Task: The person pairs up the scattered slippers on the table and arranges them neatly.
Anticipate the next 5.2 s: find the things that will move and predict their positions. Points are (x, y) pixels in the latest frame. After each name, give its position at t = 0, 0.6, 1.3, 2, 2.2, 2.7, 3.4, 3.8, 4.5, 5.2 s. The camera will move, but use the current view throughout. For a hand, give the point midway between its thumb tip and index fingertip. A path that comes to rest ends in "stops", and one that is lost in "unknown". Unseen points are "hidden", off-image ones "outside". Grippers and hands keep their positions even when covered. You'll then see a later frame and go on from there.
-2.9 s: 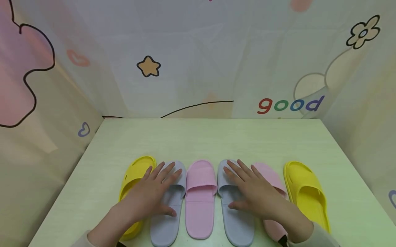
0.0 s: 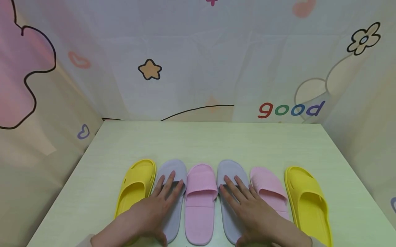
gray slipper: (169, 199) (169, 194) (170, 190) (171, 185) (172, 183) (172, 179) (174, 175) (174, 172) (175, 166) (178, 161)
gray slipper: (236, 200) (235, 196) (234, 192) (234, 188) hidden hidden hidden (232, 175) hidden hidden
left hand: (180, 207) (181, 201) (183, 197) (184, 191) (185, 189) (185, 185) (185, 180) unknown

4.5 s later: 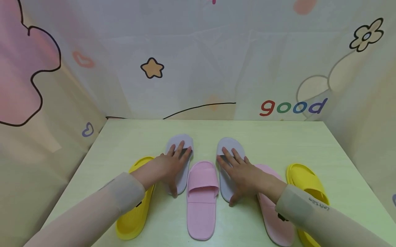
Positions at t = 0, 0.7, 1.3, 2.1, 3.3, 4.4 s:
gray slipper: (178, 163) (180, 158) (181, 155) hidden (184, 146) (185, 143)
gray slipper: hidden hidden hidden (229, 157) hidden (227, 146)
left hand: (188, 168) (190, 163) (191, 159) unknown

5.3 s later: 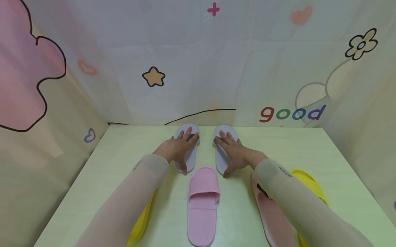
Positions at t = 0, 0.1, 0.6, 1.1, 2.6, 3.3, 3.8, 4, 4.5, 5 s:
gray slipper: (186, 148) (186, 148) (187, 147) (187, 147) (187, 147) (188, 147) (189, 147) (190, 147) (192, 147) (194, 147)
right hand: (220, 154) (220, 153) (221, 148) (227, 147) (226, 147) (224, 147) (224, 147) stops

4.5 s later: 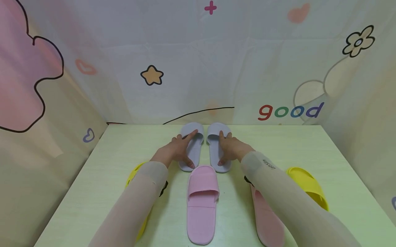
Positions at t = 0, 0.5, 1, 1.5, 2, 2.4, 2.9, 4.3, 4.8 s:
left hand: (199, 146) (200, 146) (199, 145) (196, 145) (200, 144) (209, 148) (213, 157) (214, 178) (210, 182)
right hand: (220, 145) (220, 146) (221, 145) (219, 145) (219, 145) (225, 146) (240, 157) (256, 179) (259, 179)

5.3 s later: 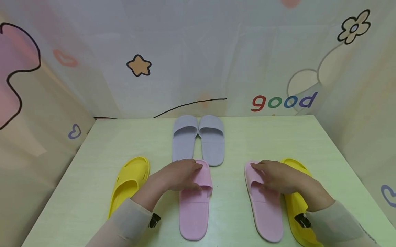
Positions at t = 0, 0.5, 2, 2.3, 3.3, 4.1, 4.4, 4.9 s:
pink slipper: (195, 199) (200, 198) (225, 196) (228, 196) (237, 194) stops
pink slipper: (264, 200) (264, 200) (264, 201) (265, 200) (272, 198) stops
left hand: (203, 179) (207, 177) (232, 176) (235, 175) (243, 172) (249, 170) (248, 174) (248, 197)
right hand: (253, 172) (253, 173) (253, 172) (254, 171) (262, 169) (259, 169) (262, 172) (263, 196)

